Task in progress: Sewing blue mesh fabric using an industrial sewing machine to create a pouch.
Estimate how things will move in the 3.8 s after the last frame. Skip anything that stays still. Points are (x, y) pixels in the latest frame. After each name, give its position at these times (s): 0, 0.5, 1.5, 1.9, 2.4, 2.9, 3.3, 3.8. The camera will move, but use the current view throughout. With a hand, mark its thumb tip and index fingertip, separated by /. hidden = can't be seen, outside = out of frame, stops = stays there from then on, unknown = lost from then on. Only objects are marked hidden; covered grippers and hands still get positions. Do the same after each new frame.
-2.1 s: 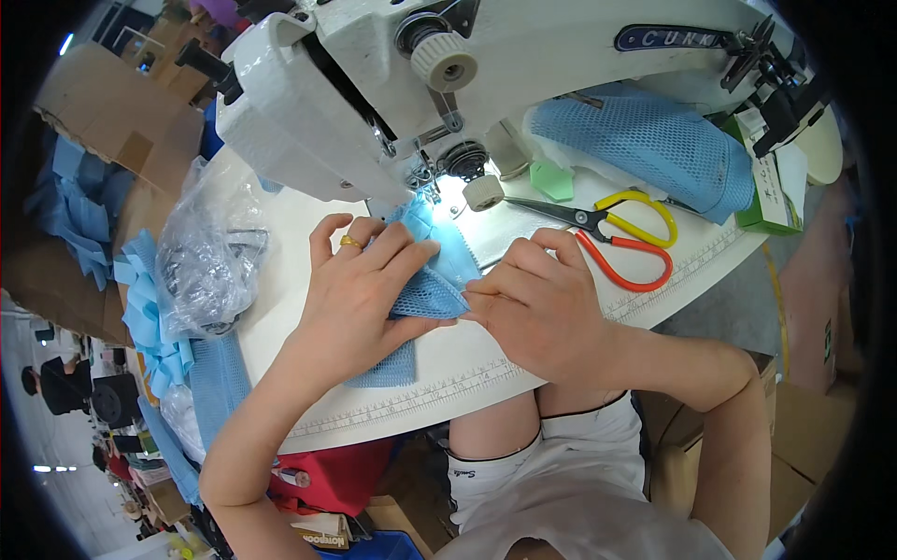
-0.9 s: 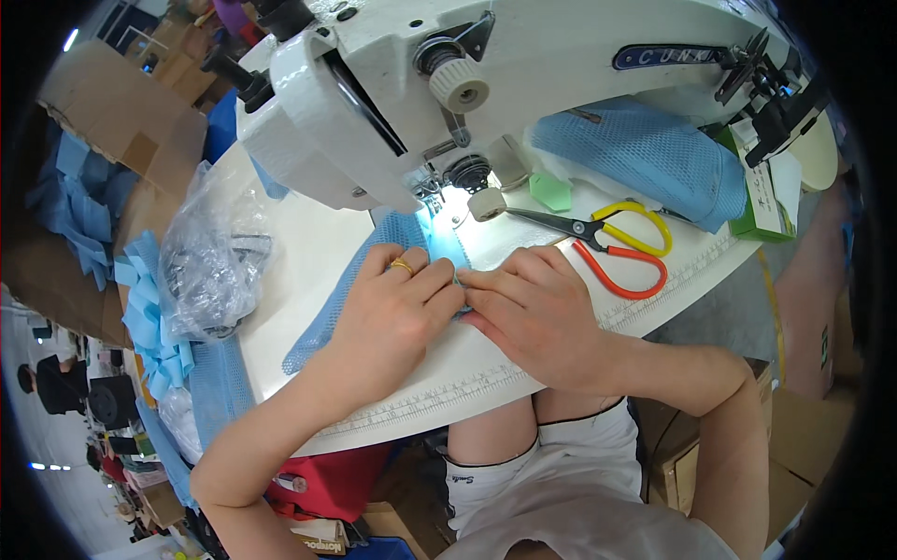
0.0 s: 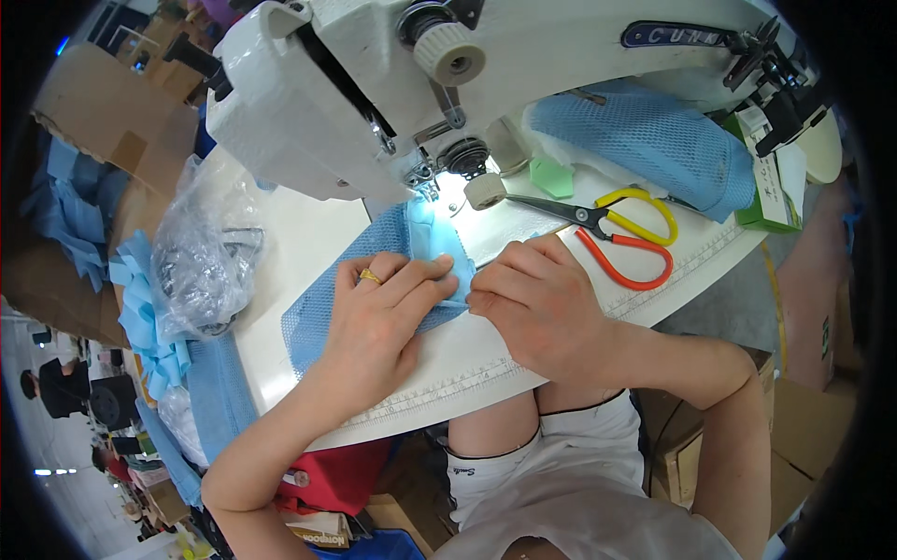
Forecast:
blue mesh pouch with fabric trim: (392, 252) (386, 258) (370, 239) (365, 236) (318, 247) (313, 239) (309, 235) (318, 226)
left hand: (406, 322)/(441, 295) (412, 330)/(456, 277) (403, 302)/(434, 240) (398, 299)/(433, 248) (393, 274)/(425, 225) (388, 260)/(420, 210) (385, 252)/(412, 203) (368, 275)/(391, 221)
right hand: (489, 320)/(479, 302) (498, 320)/(484, 300) (492, 293)/(473, 267) (490, 294)/(469, 263) (487, 268)/(460, 235) (481, 251)/(448, 218) (477, 243)/(442, 204) (479, 247)/(453, 211)

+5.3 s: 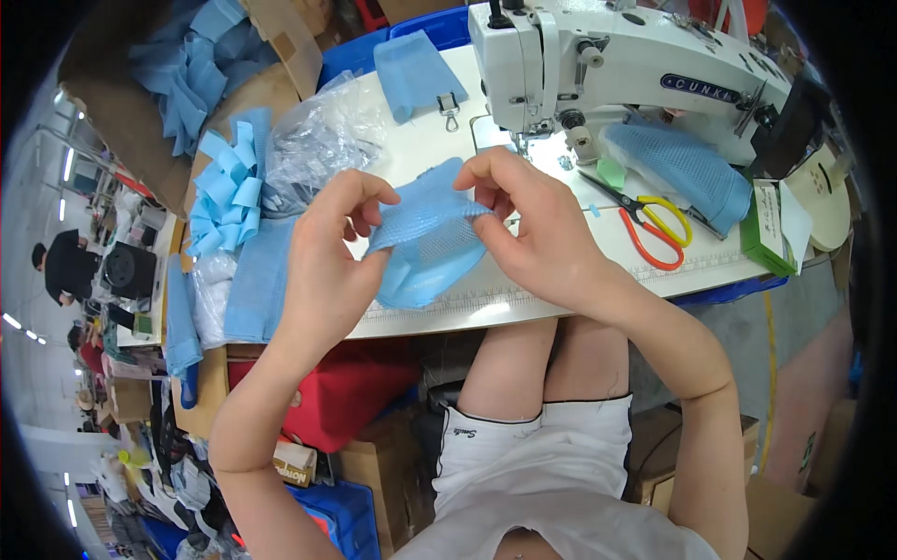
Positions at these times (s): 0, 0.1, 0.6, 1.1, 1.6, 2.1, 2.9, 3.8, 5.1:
blue mesh pouch with fabric trim: (428, 241) (431, 240) (399, 209) (418, 264) (456, 267) (458, 282) (445, 277) (437, 278) (449, 282)
left hand: (392, 230)/(390, 214) (405, 232)/(401, 210) (356, 209)/(368, 191) (435, 195)/(429, 197) (484, 205)/(487, 203) (476, 244)/(492, 213) (491, 226)/(498, 214) (476, 220)/(494, 209) (497, 233)/(495, 217)
right hand: (479, 217)/(472, 200) (477, 207)/(466, 190) (465, 162)/(465, 150) (483, 252)/(496, 227) (515, 251)/(527, 234) (515, 236)/(524, 230) (513, 220)/(513, 210) (520, 235)/(521, 223) (507, 231)/(509, 224)

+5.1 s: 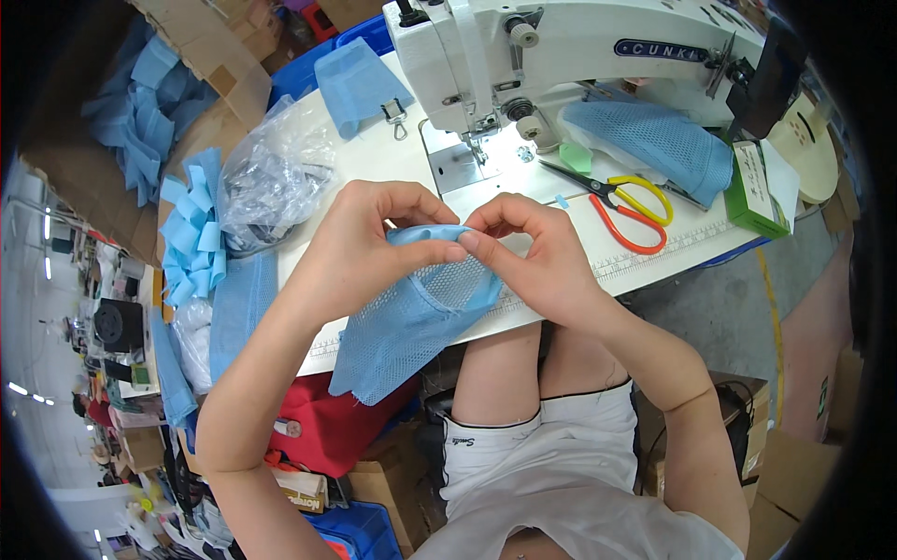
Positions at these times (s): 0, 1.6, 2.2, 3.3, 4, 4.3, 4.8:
blue mesh pouch with fabric trim: (409, 308) (414, 301) (407, 307) (342, 239) (457, 221) (449, 216) (389, 253)
left hand: (451, 250)/(448, 231) (440, 224)/(432, 217) (415, 228)/(404, 222) (342, 155)/(353, 151) (453, 308)/(465, 300) (437, 303)/(447, 284) (376, 246)/(392, 220)
right hand: (462, 245)/(466, 235) (470, 244)/(477, 227) (469, 219)/(461, 210) (394, 167)/(402, 160) (499, 298)/(504, 296) (488, 283)/(488, 281) (440, 194)/(433, 201)

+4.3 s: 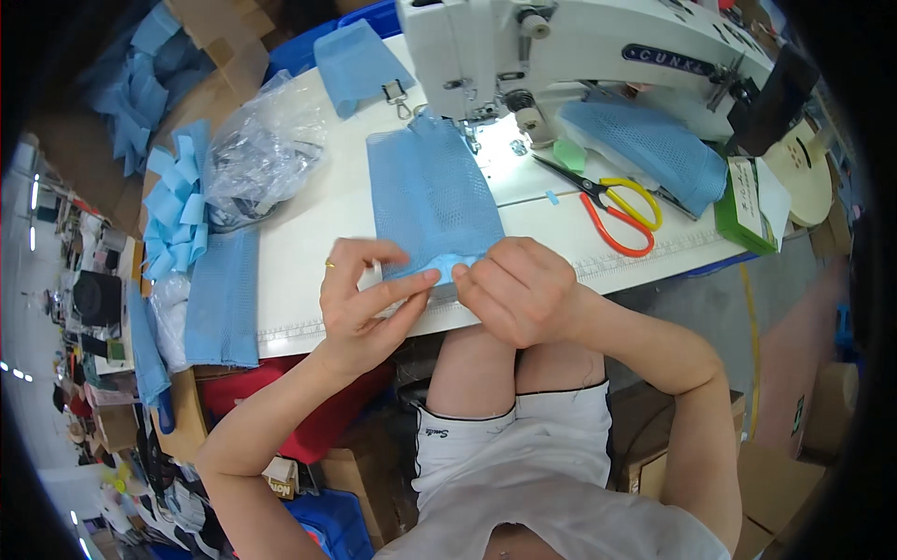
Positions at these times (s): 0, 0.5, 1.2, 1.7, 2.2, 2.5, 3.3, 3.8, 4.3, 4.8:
blue mesh pouch with fabric trim: (435, 203) (373, 235) (363, 296) (372, 293) (359, 294) (324, 337) (415, 262) (418, 242) (422, 250) (418, 252)
left hand: (416, 291)/(428, 272) (359, 227)/(377, 202) (395, 284)/(406, 229) (398, 250)/(410, 212) (368, 272)/(374, 232) (327, 278)/(336, 230) (454, 207)/(452, 178) (440, 188)/(428, 170) (434, 214)/(443, 204) (439, 215)/(453, 199)
right hand: (469, 273)/(470, 271) (430, 177)/(423, 182) (474, 271)/(472, 260) (466, 271)/(468, 263) (409, 282)/(430, 253) (353, 305)/(341, 328) (495, 280)/(493, 254) (491, 277)/(487, 250) (488, 283)/(488, 249) (496, 284)/(495, 256)

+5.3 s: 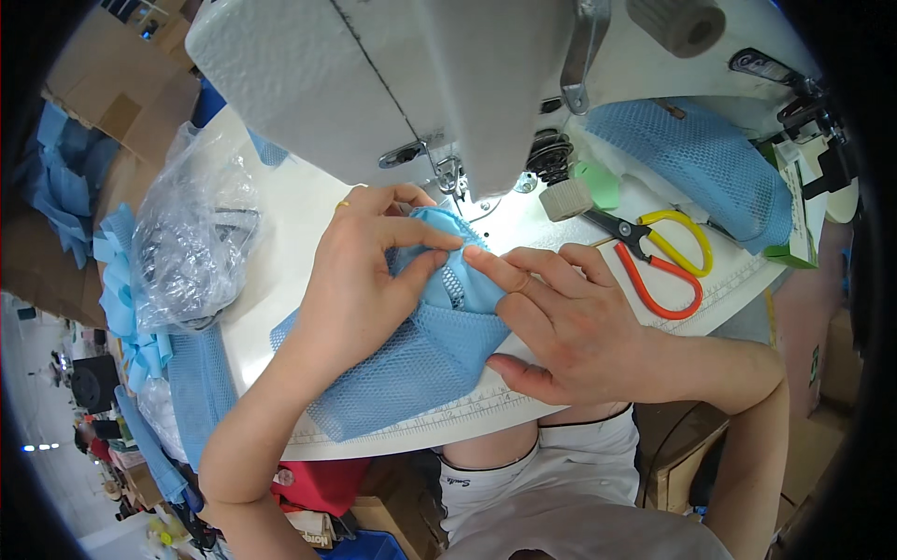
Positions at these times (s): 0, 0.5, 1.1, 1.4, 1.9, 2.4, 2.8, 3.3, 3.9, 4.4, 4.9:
left hand: (429, 261)/(453, 234) (433, 269)/(463, 240) (423, 259)/(443, 242) (420, 260)/(437, 243) (428, 271)/(446, 252) (447, 258)/(449, 248) (453, 256)/(450, 245) (449, 258)/(454, 251) (438, 269)/(448, 250) (436, 267)/(443, 249) (432, 276)/(444, 262)
right hand: (507, 357)/(518, 312) (508, 358)/(511, 311) (505, 359)/(510, 318) (503, 358)/(506, 318) (513, 356)/(505, 329) (469, 286)/(507, 285) (493, 282)/(512, 283) (484, 281)/(499, 273) (486, 294)/(483, 280) (499, 311)/(488, 292) (497, 309)/(486, 291)

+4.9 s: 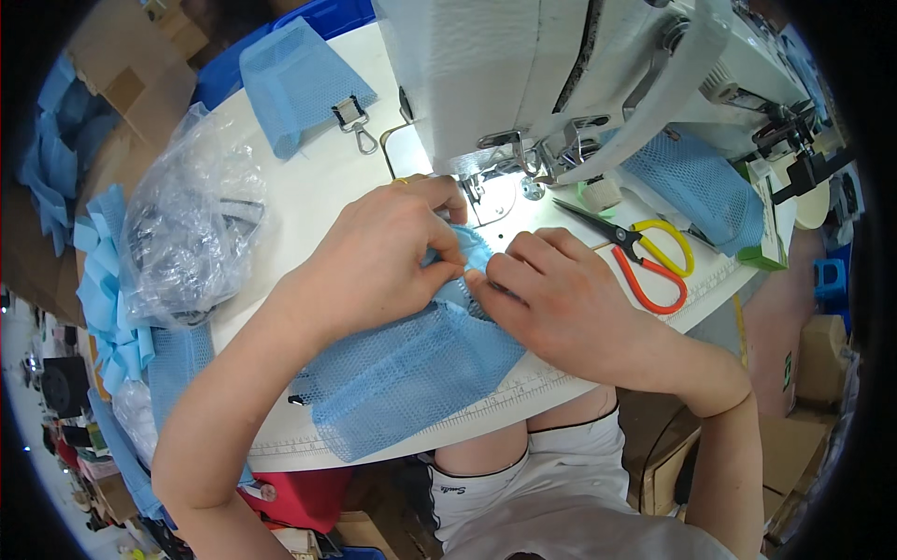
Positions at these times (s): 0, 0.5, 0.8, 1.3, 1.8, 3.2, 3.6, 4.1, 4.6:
blue mesh pouch with fabric trim: (413, 357) (413, 355) (415, 353) (417, 341) (411, 322) (405, 269) (402, 266) stops
left hand: (440, 276)/(452, 263) (442, 283)/(451, 274) (447, 284)/(462, 267) (438, 269)/(444, 244) (439, 234)/(429, 226) (475, 289)/(472, 234) (495, 293)/(474, 232) (498, 295)/(478, 231) (488, 295)/(469, 232)
right hand: (502, 308)/(492, 290) (516, 320)/(483, 290) (512, 313)/(484, 277) (518, 299)/(479, 265) (513, 296)/(480, 260) (532, 252)/(522, 242) (537, 252)/(512, 231) (541, 251)/(506, 219) (529, 270)/(520, 263)

